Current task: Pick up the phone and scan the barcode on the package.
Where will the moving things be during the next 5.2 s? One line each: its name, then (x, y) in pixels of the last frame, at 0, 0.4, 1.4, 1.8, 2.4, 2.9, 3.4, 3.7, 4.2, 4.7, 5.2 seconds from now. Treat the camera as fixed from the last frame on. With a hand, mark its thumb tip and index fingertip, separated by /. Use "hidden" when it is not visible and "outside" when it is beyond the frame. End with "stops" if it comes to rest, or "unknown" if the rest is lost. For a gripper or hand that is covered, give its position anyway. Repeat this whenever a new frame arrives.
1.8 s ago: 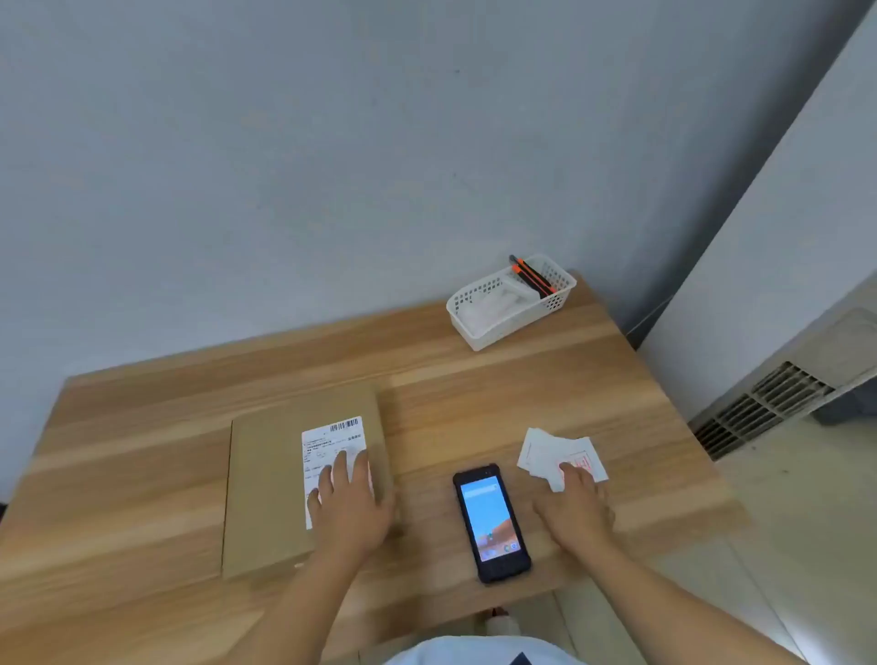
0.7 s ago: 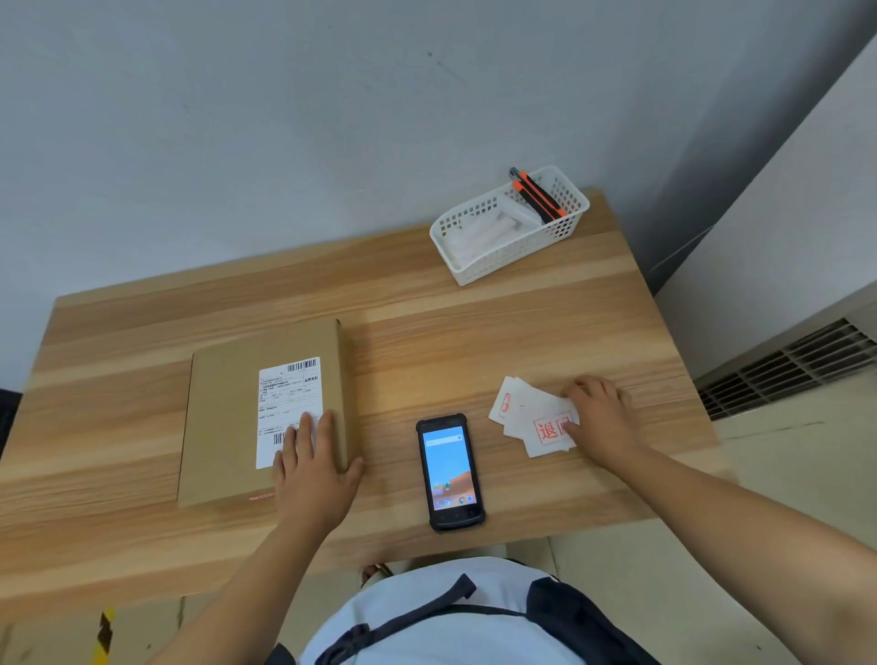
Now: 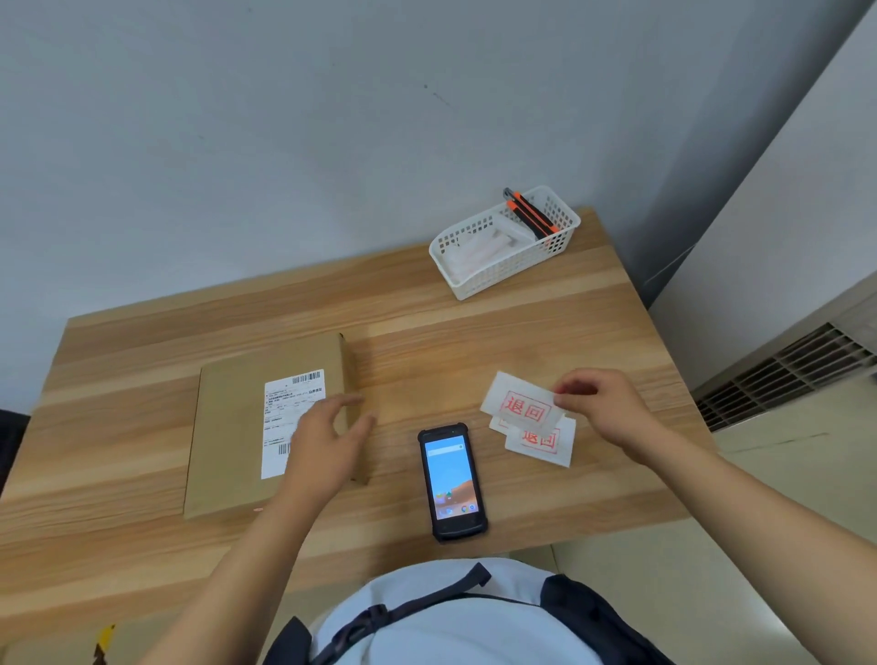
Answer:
black smartphone: (452, 481) (452, 481) (452, 481) (452, 481) (451, 478) (441, 475) (307, 471) (282, 479) (314, 489) (341, 499) (456, 510)
white sticker with red characters: (522, 404) (418, 429) (416, 416) (543, 434) (532, 429) stops
left hand: (372, 412)/(366, 398) (382, 431)/(386, 414) (325, 445)/(329, 427) (309, 456)/(318, 444) (283, 453)/(294, 444) (223, 461)/(234, 450) (245, 466)/(244, 414) (252, 482)/(254, 420) (257, 481)/(260, 421) (261, 473)/(266, 412) (295, 476)/(296, 415)
right hand: (556, 402)/(552, 399) (461, 409)/(452, 405) (451, 429)/(446, 424) (569, 449)/(574, 448) (425, 482)/(483, 447) (401, 471)/(445, 447) (260, 464)/(289, 432) (221, 495)/(262, 457) (250, 517)/(303, 476) (280, 516)/(328, 487) (409, 501)/(459, 469)

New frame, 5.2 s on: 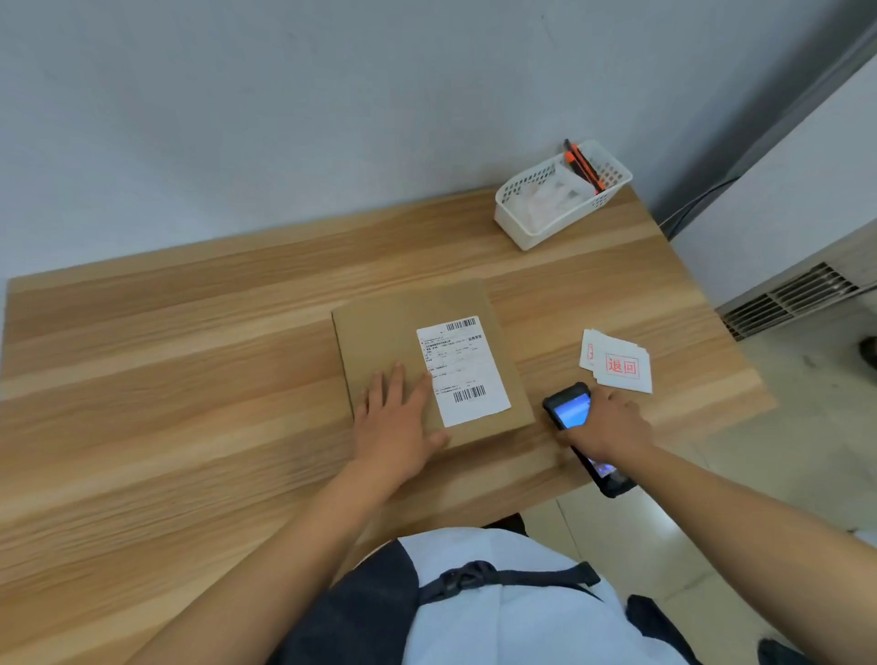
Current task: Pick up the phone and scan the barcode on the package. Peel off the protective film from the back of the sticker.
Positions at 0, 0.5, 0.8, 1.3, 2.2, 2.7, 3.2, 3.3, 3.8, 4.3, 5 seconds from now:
black smartphone: (591, 439) (566, 423) (565, 423) (563, 434) stops
white sticker with red characters: (622, 365) (622, 365) (622, 365) (624, 364) (638, 356) (558, 324) (412, 317) (391, 320) (335, 327) (326, 334) (340, 341)
left hand: (449, 428)/(427, 368) (454, 431)/(427, 367) (462, 425)/(428, 366) (461, 423)/(431, 368) (458, 412)/(437, 370) (514, 331)/(499, 281) (372, 340)/(359, 287) (345, 347)/(334, 284) (283, 359)/(281, 286) (276, 367)/(274, 289) (288, 375)/(285, 295)
right hand: (557, 436)/(589, 403) (540, 416)/(581, 387) (567, 396)/(589, 383) (633, 384)/(631, 344) (668, 351)/(660, 347) (595, 301)/(585, 292) (510, 332)/(489, 317) (488, 387)/(466, 354) (412, 427)/(408, 396) (405, 438)/(401, 411) (422, 446)/(420, 425)

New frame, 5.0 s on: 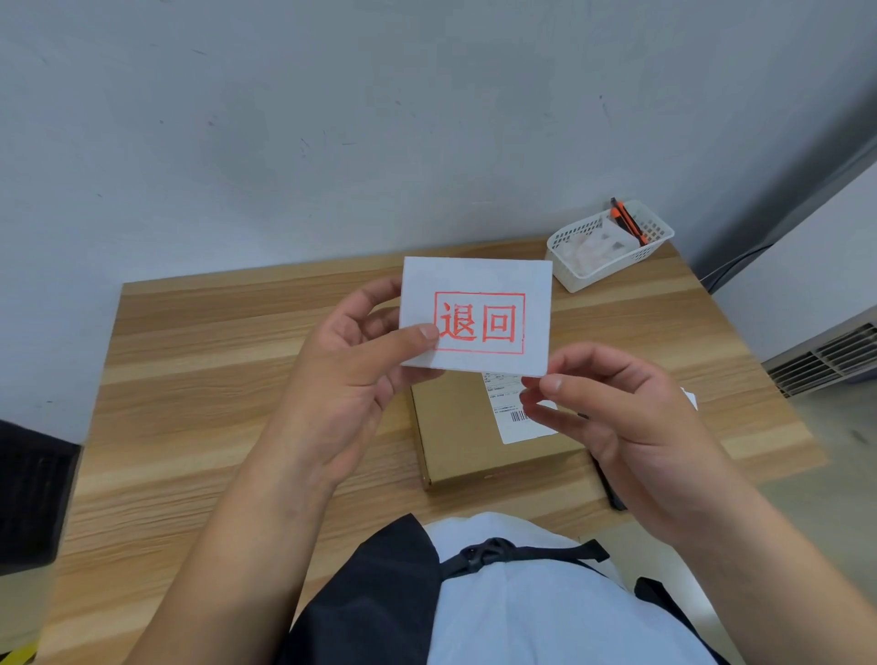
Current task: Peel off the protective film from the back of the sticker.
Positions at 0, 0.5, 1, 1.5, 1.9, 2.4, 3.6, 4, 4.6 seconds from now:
white sticker with red characters: (477, 315) (477, 312) (493, 324) (528, 359) (552, 349) (555, 346) (505, 351) (503, 332) (549, 291)
translucent white backing film: hidden hidden hidden hidden hidden hidden (536, 347) (557, 344) (629, 322)
left hand: (437, 338)/(426, 282) (436, 336)/(422, 275) (457, 347)/(404, 270) (540, 385)/(546, 363) (535, 388)/(551, 370) (534, 376)/(542, 369) (466, 339)/(473, 340) (460, 327)/(467, 324) (494, 288)/(503, 287)
right hand: (550, 394)/(542, 383) (548, 387)/(547, 374) (541, 379)/(555, 361) (553, 380)/(544, 387) (543, 377)/(550, 385) (540, 372)/(540, 379) (546, 367)/(547, 370) (591, 364)/(598, 365) (681, 322)/(689, 317)

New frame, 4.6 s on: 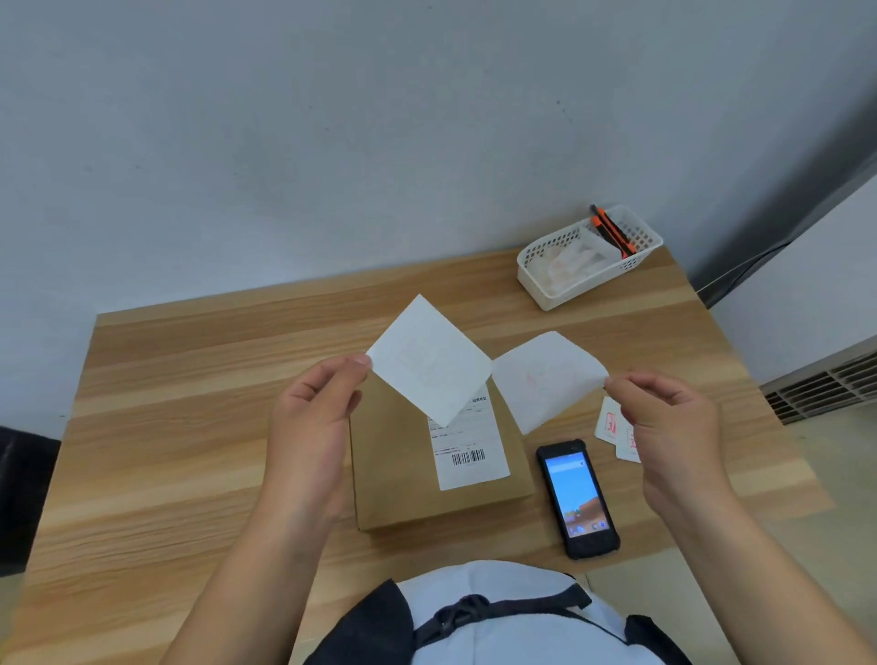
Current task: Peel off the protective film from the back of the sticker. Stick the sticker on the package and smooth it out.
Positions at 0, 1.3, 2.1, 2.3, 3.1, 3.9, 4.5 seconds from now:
white sticker with red characters: (429, 359) (468, 372) (461, 391) (445, 407) (455, 398) (407, 368) (399, 365)
translucent white backing film: (545, 378) (537, 270) (510, 327) (509, 318) (549, 276) (540, 267) hidden
left hand: (366, 358)/(373, 358) (437, 387)/(444, 384) (429, 402)/(436, 399) (410, 417)/(418, 415) (423, 406)/(431, 405) (386, 368)/(393, 370) (379, 381)/(381, 375)
right hand: (603, 379)/(611, 375) (558, 275)/(548, 265) (528, 371)/(515, 342) (524, 362)/(515, 338) (543, 307)/(545, 288) (531, 311)/(538, 295) (403, 359)/(411, 364)

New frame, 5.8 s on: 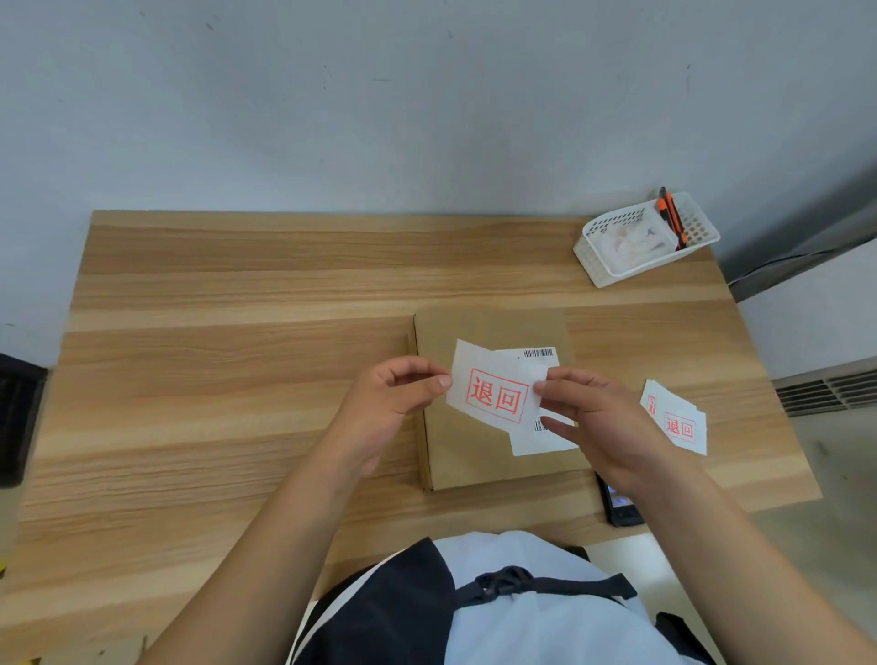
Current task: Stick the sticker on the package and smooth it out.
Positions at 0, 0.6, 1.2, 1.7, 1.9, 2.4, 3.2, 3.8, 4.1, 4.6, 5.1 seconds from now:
white sticker with red characters: (493, 388) (492, 393) (495, 376) (470, 353) (465, 346) stops
left hand: (449, 384)/(450, 371) (446, 382)/(450, 374) (458, 375)/(462, 369) (441, 352)/(425, 335) (440, 346)/(421, 332) (432, 347)/(415, 334) (432, 345)/(423, 331) (424, 337)/(421, 323) (441, 351)/(438, 318) (431, 363)/(421, 319) (443, 362)/(433, 322)
right hand: (533, 390)/(534, 388) (525, 393)/(525, 388) (530, 388)/(525, 373) (503, 354)/(513, 339) (490, 347)/(505, 333) (488, 344)/(501, 328) (489, 342)/(501, 327) (492, 344)/(501, 336) (478, 359)/(478, 318) (491, 354)/(488, 317) (491, 360)/(490, 320)

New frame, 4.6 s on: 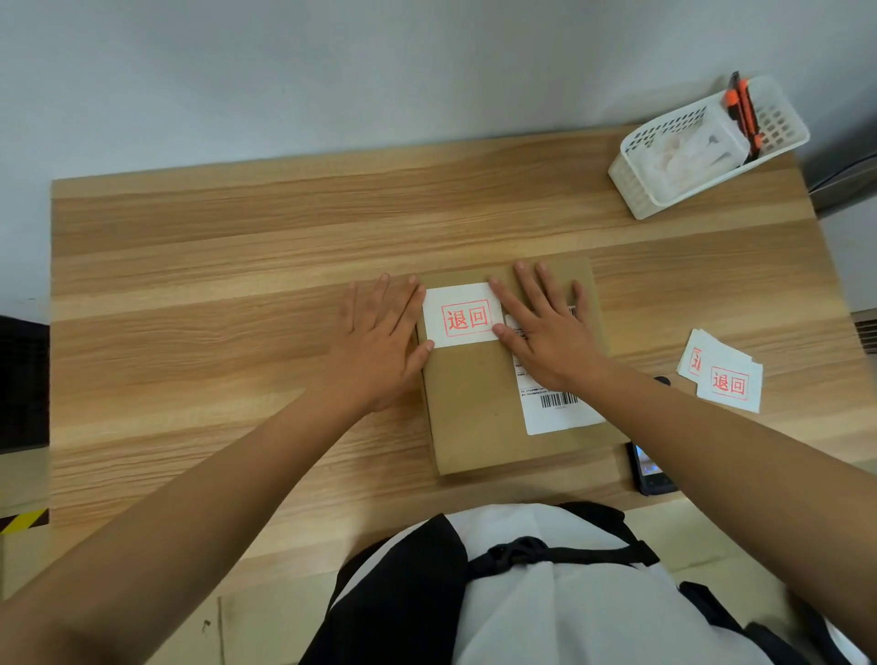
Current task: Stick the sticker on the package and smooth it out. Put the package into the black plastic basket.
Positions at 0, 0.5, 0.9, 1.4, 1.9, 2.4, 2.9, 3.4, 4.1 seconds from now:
brown cardboard package with shipping label: (518, 359) (518, 359) (518, 359) (518, 359) (518, 359) (518, 359) (511, 362) (484, 400) (86, 641)
white sticker with red characters: (463, 314) (466, 316) (465, 318) (464, 321) (464, 321) (464, 321) (464, 323) (420, 373) outside
left hand: (429, 339)/(416, 286) (444, 337)/(432, 288) (426, 344)/(422, 298) (429, 356)/(394, 291) (443, 419)/(401, 361) (455, 427)/(409, 387) (477, 448)/(450, 415) (461, 518)/(433, 480) outside
right hand: (500, 323)/(497, 277) (500, 330)/(499, 280) (501, 330)/(500, 280) (517, 344)/(531, 290) (670, 420)/(671, 395) (655, 410)/(653, 387) (610, 421)/(608, 371) (600, 451)/(588, 394) outside/(199, 620)

